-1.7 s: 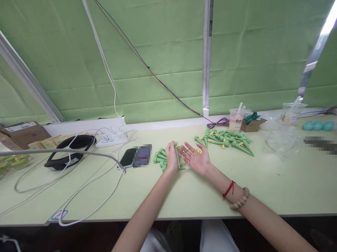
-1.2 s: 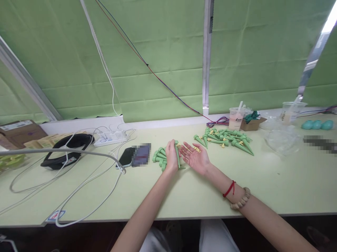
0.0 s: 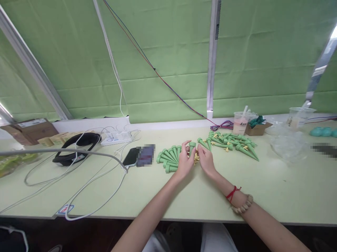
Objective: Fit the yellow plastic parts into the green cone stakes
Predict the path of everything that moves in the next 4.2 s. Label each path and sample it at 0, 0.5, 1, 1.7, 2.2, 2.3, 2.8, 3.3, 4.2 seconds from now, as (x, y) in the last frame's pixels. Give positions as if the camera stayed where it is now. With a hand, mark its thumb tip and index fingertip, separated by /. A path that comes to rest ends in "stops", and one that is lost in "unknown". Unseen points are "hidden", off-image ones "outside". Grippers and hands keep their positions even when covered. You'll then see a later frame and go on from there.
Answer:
green cone stake: (191, 148) (191, 147) (190, 149) (189, 159) (186, 158) (188, 158) (188, 159) (186, 161) (183, 148)
left hand: (195, 149)/(192, 142) (194, 147)/(191, 140) (194, 149)/(192, 141) (197, 145)/(197, 151) (191, 143)/(191, 146) (189, 142)/(191, 146) (191, 144)/(188, 158) (190, 144)/(187, 158) (192, 145)/(187, 155)
right hand: (199, 144)/(200, 156) (196, 143)/(201, 153) (196, 144)/(199, 155) (195, 149)/(200, 158) (192, 147)/(193, 158) (191, 147)/(193, 157) (191, 149)/(197, 159) (188, 152)/(196, 158) (188, 151)/(187, 158)

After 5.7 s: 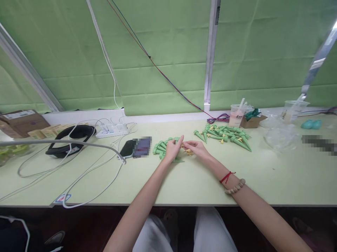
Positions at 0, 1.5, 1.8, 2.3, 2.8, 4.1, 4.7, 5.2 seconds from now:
green cone stake: (176, 142) (176, 143) (170, 145) (176, 146) (181, 146) stops
small yellow plastic part: (184, 145) (184, 145) (190, 140) (187, 141) (184, 146) (184, 145) (182, 146) (185, 147)
left hand: (184, 136)/(177, 147) (184, 137)/(177, 148) (172, 132)/(176, 143) (179, 134)/(182, 137) (182, 135)/(186, 143) stops
right hand: (182, 144)/(183, 144) (183, 146)/(183, 145) (189, 140)/(191, 139) (187, 139)/(186, 140) (183, 146)/(184, 151) (180, 150)/(187, 151) (182, 147)/(178, 150) (180, 151)/(179, 152)

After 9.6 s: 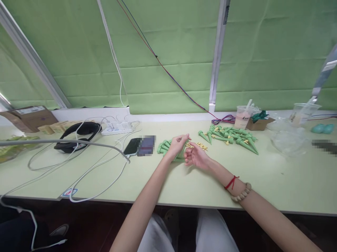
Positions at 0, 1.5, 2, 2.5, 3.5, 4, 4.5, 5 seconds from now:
right hand: (189, 142)/(189, 151) (185, 147)/(181, 149) (184, 147)/(184, 151) (184, 151)/(180, 153) (186, 146)/(185, 149) (186, 148)/(189, 151) (185, 143)/(182, 153) (183, 151)/(182, 155)

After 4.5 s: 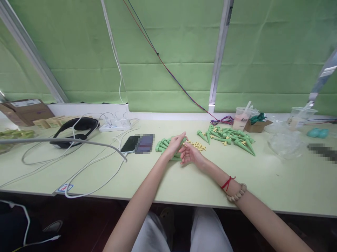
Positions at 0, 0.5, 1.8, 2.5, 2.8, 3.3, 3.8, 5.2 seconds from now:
left hand: (186, 132)/(188, 141) (189, 137)/(190, 145) (188, 136)/(187, 143) (188, 135)/(188, 143) (188, 135)/(189, 143) (187, 133)/(189, 141) (189, 138)/(184, 147) (188, 135)/(187, 142)
right hand: (183, 142)/(181, 152) (181, 150)/(180, 154) (183, 147)/(188, 148) (183, 147)/(185, 147) (183, 148)/(187, 148) (185, 144)/(184, 147) (183, 149)/(189, 151) (185, 146)/(184, 145)

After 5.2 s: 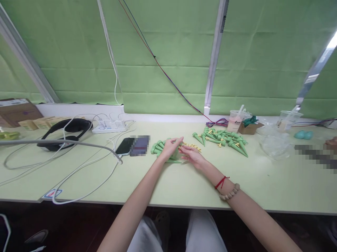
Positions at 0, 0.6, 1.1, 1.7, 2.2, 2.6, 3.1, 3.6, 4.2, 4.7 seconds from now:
green cone stake: (177, 146) (174, 149) (177, 147) (177, 147) (176, 146) (177, 147) (179, 146) (169, 147) (164, 134) (171, 167)
small yellow plastic part: (181, 146) (180, 145) (181, 148) (181, 148) (179, 146) (181, 148) (184, 146) (186, 142) (194, 140) (196, 142)
left hand: (183, 138)/(183, 144) (178, 133)/(181, 143) (184, 138)/(184, 146) (183, 136)/(183, 144) (179, 135)/(179, 146) (183, 138)/(180, 147) (182, 134)/(184, 143) (171, 132)/(175, 141) (171, 127)/(168, 129) (174, 167)/(169, 167)
right hand: (180, 148)/(179, 147) (181, 145)/(180, 144) (180, 150)/(182, 150) (181, 148)/(181, 148) (180, 147)/(181, 148) (179, 150)/(179, 152) (182, 144)/(180, 150) (186, 143)/(186, 143) (194, 141)/(193, 140) (198, 144)/(196, 142)

